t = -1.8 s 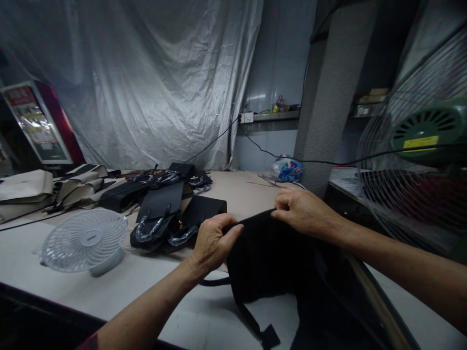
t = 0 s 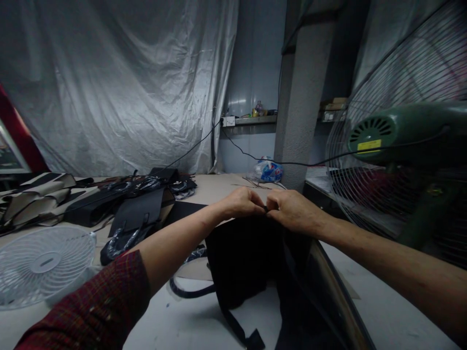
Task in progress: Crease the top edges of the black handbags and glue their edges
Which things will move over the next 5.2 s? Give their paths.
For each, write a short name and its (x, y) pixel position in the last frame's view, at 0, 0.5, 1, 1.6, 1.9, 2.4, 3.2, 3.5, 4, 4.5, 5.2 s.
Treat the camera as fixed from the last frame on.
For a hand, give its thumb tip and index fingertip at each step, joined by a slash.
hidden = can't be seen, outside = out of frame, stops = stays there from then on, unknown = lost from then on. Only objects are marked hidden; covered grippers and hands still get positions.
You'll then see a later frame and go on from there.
black handbag: (281, 272) (295, 279) (292, 277) (292, 277) (294, 277) (256, 257) (250, 256) (249, 255) (247, 256) (249, 255) (262, 265)
left hand: (265, 213)/(264, 216) (249, 216)/(251, 218) (255, 216)/(258, 215) (264, 217)/(259, 215) (256, 209)/(251, 213) (214, 212)/(214, 209) (242, 208)/(239, 209) (240, 207)/(237, 208) (240, 207)/(237, 208) (239, 207)/(236, 208) (227, 218)/(230, 205)
right hand: (272, 212)/(272, 213) (278, 222)/(273, 211) (268, 214)/(270, 217) (271, 211)/(271, 214) (273, 213)/(271, 210) (314, 230)/(311, 219) (299, 219)/(295, 217) (291, 217)/(290, 217) (280, 211)/(278, 214) (265, 209)/(263, 213) (269, 213)/(267, 218)

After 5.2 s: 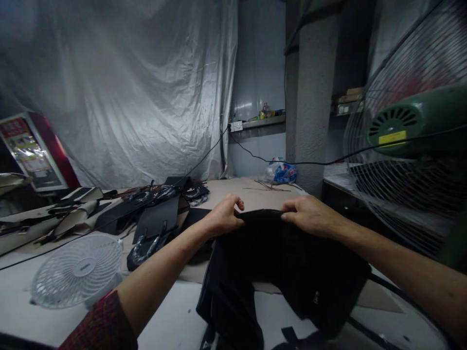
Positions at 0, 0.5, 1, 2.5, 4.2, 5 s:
black handbag: (281, 270) (282, 271) (283, 271) (280, 271) (321, 244) (280, 273)
left hand: (241, 222)/(243, 209) (248, 220)/(248, 216) (250, 215)/(250, 216) (240, 224)/(243, 220) (252, 294)/(253, 273) (236, 281)/(238, 269)
right hand: (284, 216)/(283, 221) (282, 216)/(281, 221) (284, 216)/(282, 221) (255, 214)/(253, 216) unknown

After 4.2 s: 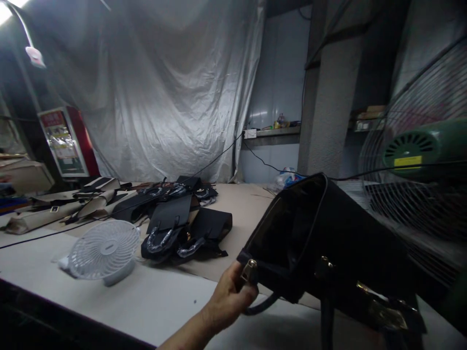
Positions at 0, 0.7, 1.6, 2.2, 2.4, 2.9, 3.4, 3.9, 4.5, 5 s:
black handbag: (328, 253) (287, 275) (286, 282) (287, 282) (287, 279) (289, 278) (289, 278) (287, 267) stops
left hand: (260, 288)/(260, 271) (245, 276)/(247, 266) (255, 253)/(261, 241) (255, 250)/(261, 244) (257, 244)/(254, 248) (254, 245)/(257, 249) (261, 246)/(261, 245) (266, 236)/(270, 236) (268, 237)/(272, 238) (287, 229)/(287, 228)

